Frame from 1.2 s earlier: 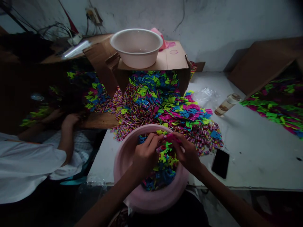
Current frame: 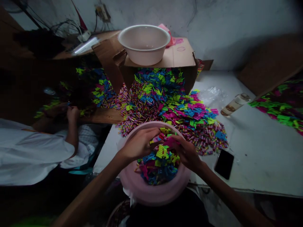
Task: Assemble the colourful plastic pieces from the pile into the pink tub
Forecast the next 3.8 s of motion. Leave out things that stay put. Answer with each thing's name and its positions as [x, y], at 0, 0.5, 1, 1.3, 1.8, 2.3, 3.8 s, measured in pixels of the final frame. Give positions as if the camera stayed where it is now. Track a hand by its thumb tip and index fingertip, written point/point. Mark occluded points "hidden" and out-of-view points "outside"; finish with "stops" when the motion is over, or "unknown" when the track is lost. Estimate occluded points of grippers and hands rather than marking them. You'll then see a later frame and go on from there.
pink plastic toy piece: [172, 142] [173, 138] [176, 142] [174, 141] [176, 140] [176, 142] [173, 149]
bunch of small striped sticks: [154, 143] [163, 147] [171, 153] [166, 147] [148, 139] [149, 141] [149, 156]
left hand: [160, 143]/[163, 143] [161, 145]/[166, 139] [162, 150]/[171, 143] [162, 150]/[167, 145] [163, 135]/[164, 134] [162, 140]/[161, 139] [159, 154]/[161, 148]
right hand: [174, 146]/[169, 139] [172, 141]/[171, 137] [178, 143]/[174, 141] [174, 142]/[171, 140] [170, 140]/[172, 141] [170, 141]/[172, 145] [168, 147]/[169, 150]

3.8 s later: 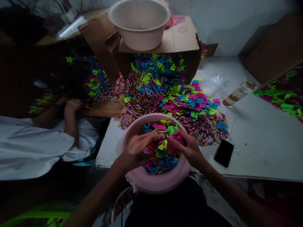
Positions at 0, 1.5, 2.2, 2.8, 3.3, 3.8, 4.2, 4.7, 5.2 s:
pink plastic toy piece: [175, 141] [180, 132] [178, 140] [180, 139] [184, 129] [159, 126] [157, 129] hidden hidden
bunch of small striped sticks: [150, 149] [156, 141] [163, 155] [170, 158] [144, 144] hidden hidden hidden hidden
left hand: [160, 147]/[162, 141] [167, 137]/[166, 136] [167, 149]/[169, 146] [172, 151]/[174, 147] [158, 137]/[156, 139] [160, 130]/[159, 139] [164, 136]/[164, 134] [164, 136]/[162, 135] [142, 131]/[142, 130]
right hand: [169, 140]/[170, 143] [185, 119]/[173, 128] [180, 126]/[177, 139] [179, 125]/[176, 136] [183, 121]/[176, 122] [151, 124]/[143, 125] [158, 129]/[150, 129] [155, 136]/[147, 133] [178, 92]/[177, 91]

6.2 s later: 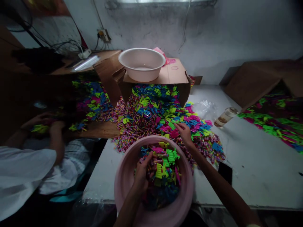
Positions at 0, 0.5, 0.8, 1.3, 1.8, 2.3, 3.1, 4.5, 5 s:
bunch of small striped sticks: hidden [146, 151] [148, 155] [152, 164] [158, 171] [156, 171] [155, 168] hidden [149, 172]
green plastic toy piece: [172, 125] [168, 144] [170, 152] [174, 154] [176, 157] [175, 158] [175, 158] hidden [132, 175]
left hand: [155, 153]/[153, 159] [161, 147]/[158, 150] [162, 150]/[160, 151] [165, 158]/[165, 153] [167, 164]/[170, 159] [167, 163]/[167, 157] [167, 161]/[167, 156] unknown
right hand: [174, 124]/[177, 127] [169, 150]/[169, 144] [171, 159]/[171, 148] [172, 160]/[171, 158] [176, 166]/[174, 164] [174, 164]/[170, 156] [174, 166]/[168, 155] [178, 136]/[176, 133] [178, 136]/[177, 136]

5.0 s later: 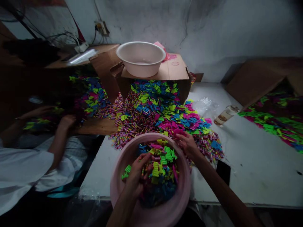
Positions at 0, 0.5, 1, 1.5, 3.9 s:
bunch of small striped sticks: [146, 170] [150, 154] [150, 156] [148, 154] [152, 151]
pink plastic toy piece: [179, 133] [173, 150] [172, 150] [172, 146] [167, 160]
left hand: [152, 153]/[152, 159] [165, 150]/[163, 150] [163, 153]/[163, 149] [162, 149]/[160, 148] [163, 148]/[161, 145]
right hand: [177, 134]/[176, 134] [170, 151]/[173, 149] [177, 146]/[170, 148] [170, 151]/[171, 146] [174, 140]/[175, 136]

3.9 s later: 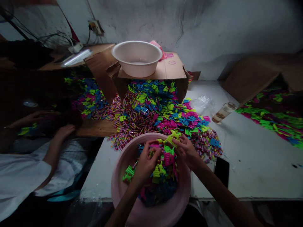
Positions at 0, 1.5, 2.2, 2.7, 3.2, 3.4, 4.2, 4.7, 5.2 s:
bunch of small striped sticks: [151, 152] [157, 162] hidden hidden hidden [145, 143] [151, 151] [152, 158] [152, 160]
yellow plastic toy piece: [173, 138] [178, 155] hidden hidden hidden hidden hidden hidden hidden
pink plastic toy piece: hidden hidden hidden [171, 123] [170, 134] [169, 141] [170, 143] [171, 147] [170, 148]
left hand: [163, 149]/[160, 145] [167, 158]/[168, 155] [133, 147]/[135, 158] unknown
right hand: [173, 139]/[174, 135] [174, 158]/[173, 153] [171, 137]/[168, 138] [173, 121]/[174, 122] unknown

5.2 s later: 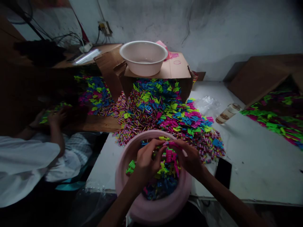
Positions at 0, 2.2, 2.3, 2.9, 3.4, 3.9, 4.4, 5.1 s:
bunch of small striped sticks: [155, 152] hidden hidden [158, 144] [156, 149] [156, 151] hidden hidden
pink plastic toy piece: [172, 144] [155, 150] [155, 150] hidden hidden hidden hidden hidden
blue plastic toy piece: hidden [176, 123] [176, 123] [180, 131] [177, 141] [174, 147] [174, 145] [167, 145]
right hand: [174, 148]/[169, 144] [181, 128]/[178, 120] [178, 129]/[175, 122] [182, 130]/[182, 127] [176, 143]/[177, 140] [174, 149]/[173, 146] [174, 148]/[172, 145] [168, 136]/[165, 136]

